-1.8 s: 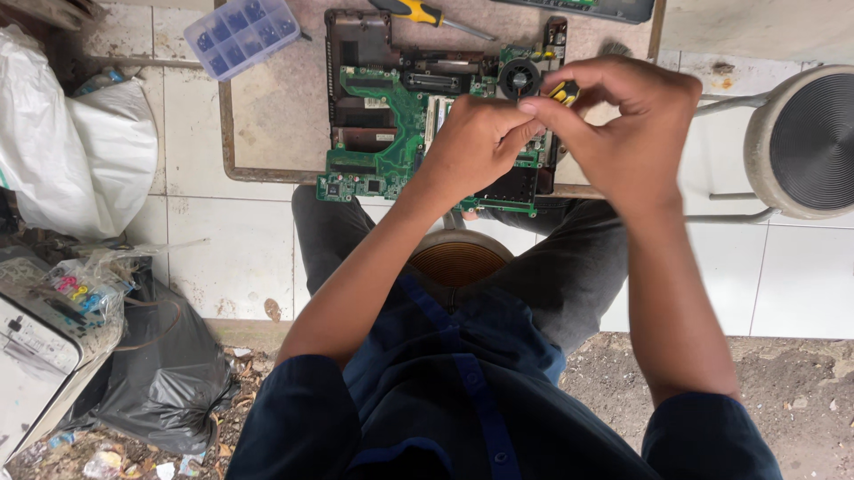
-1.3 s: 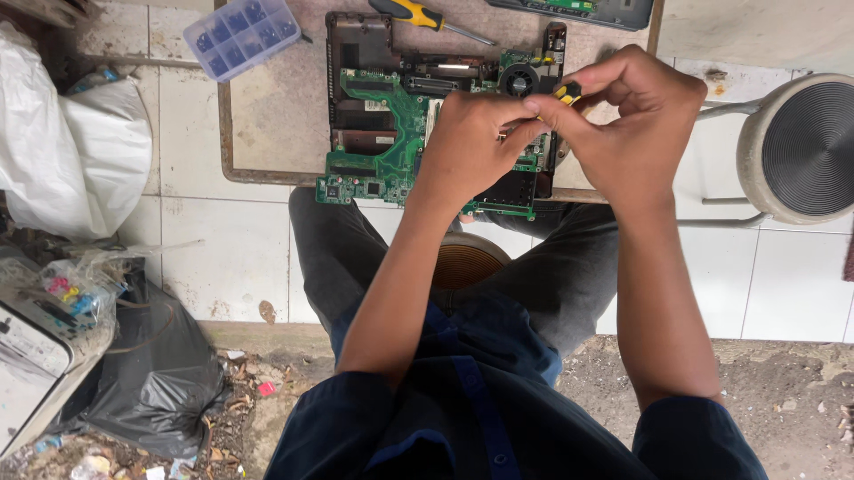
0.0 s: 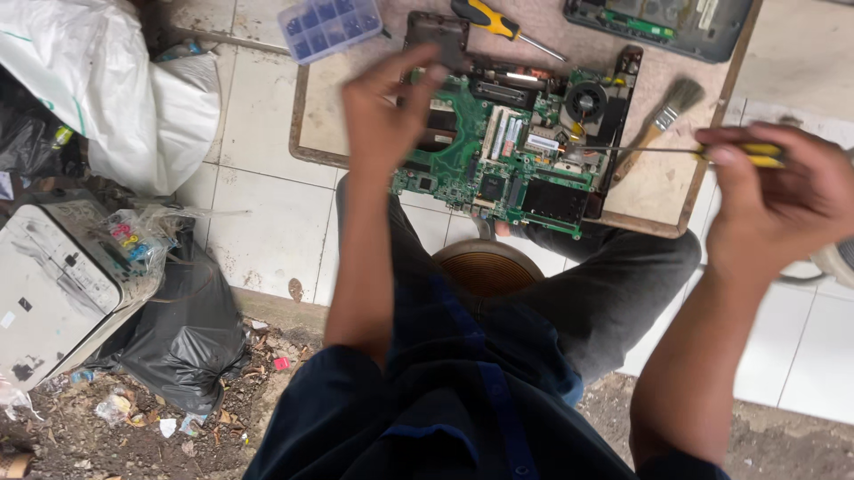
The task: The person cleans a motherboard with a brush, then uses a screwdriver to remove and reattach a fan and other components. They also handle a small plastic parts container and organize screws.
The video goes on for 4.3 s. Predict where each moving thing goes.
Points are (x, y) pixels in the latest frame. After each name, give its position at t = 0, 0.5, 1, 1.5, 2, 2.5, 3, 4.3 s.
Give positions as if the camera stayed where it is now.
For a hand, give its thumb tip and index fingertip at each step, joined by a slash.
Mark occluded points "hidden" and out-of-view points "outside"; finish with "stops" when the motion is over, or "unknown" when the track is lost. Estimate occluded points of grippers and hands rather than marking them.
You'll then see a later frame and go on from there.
yellow and black long-shaft screwdriver: (707, 152) (716, 164) (674, 160) (612, 160) (605, 166) (625, 194) (622, 197) (644, 173)
translucent blue plastic parts container: (330, 24) (356, 30) (392, 65) (526, 149) (538, 159) (543, 142) (513, 137) (515, 147)
left hand: (444, 74)/(439, 50) (376, 68)/outside (407, 102)/(399, 28) (516, 179)/(536, 118) (522, 189)/(539, 133) (526, 184)/(498, 73) (427, 128)/(503, 92) (470, 139)/(522, 120)
right hand: (717, 134)/(748, 130) (695, 145)/(710, 135) (639, 138)/(637, 125) (565, 146)/(565, 151) (573, 158)/(566, 167) (603, 152)/(594, 160) (566, 179)/(589, 141) (517, 179)/(530, 152)

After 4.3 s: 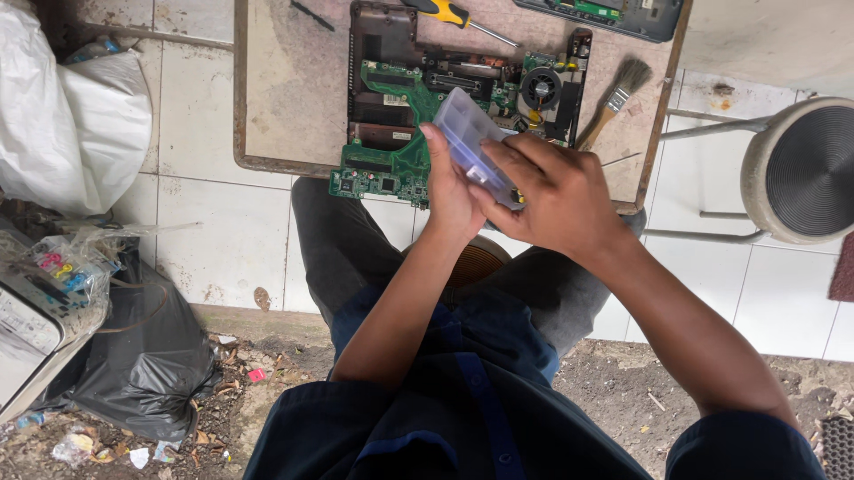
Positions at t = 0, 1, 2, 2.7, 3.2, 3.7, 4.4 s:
yellow and black long-shaft screwdriver: (603, 165) (579, 106) (662, 139) (589, 162) (595, 161) (631, 160) (623, 158)
translucent blue plastic parts container: (474, 144) (495, 130) (466, 123) (469, 122) (469, 122) (475, 135) (477, 138)
left hand: (426, 135)/(476, 112) (463, 144)/(434, 111) (505, 156)/(495, 127) (503, 153)/(494, 126) (505, 153)/(494, 127) (500, 180)/(495, 97) (480, 174)/(496, 106)
right hand: (479, 179)/(490, 150) (547, 89)/(536, 90) (665, 129)/(660, 130) (582, 157)/(582, 155) (594, 152)/(595, 155) (649, 148)/(637, 151) (641, 144)/(627, 152)

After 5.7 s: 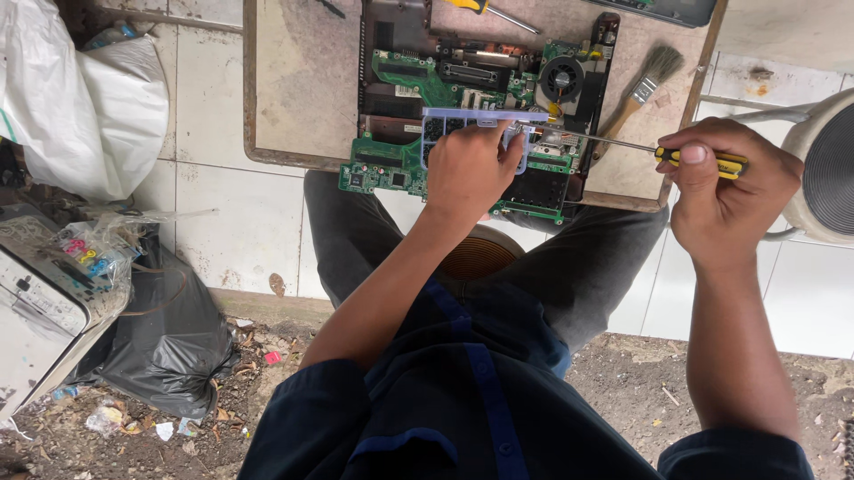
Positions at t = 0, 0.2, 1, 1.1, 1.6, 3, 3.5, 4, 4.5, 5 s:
yellow and black long-shaft screwdriver: (659, 152) (659, 154) (712, 176) (723, 180) (752, 182) (639, 182) (641, 192) (661, 175) (660, 169) (689, 173)
translucent blue plastic parts container: (476, 129) (477, 126) (484, 138) (483, 138) (479, 141) (483, 144) (490, 141) (483, 135) (485, 127) (482, 125)
left hand: (518, 137)/(512, 122) (518, 131)/(515, 124) (519, 170)/(505, 125) (502, 180)/(506, 113) (461, 175)/(487, 134) (490, 180)/(496, 134) (504, 170)/(501, 131) (520, 165)/(528, 158) (523, 128)/(532, 107) (518, 131)/(531, 110)
right hand: (695, 137)/(670, 145) (695, 140)/(669, 147) (759, 161)/(725, 168) (769, 167)/(735, 175) (807, 172)/(773, 180) (653, 185)/(646, 179) (656, 199)/(648, 188) (695, 166)/(674, 171) (696, 161)/(673, 167) (727, 166)/(700, 172)

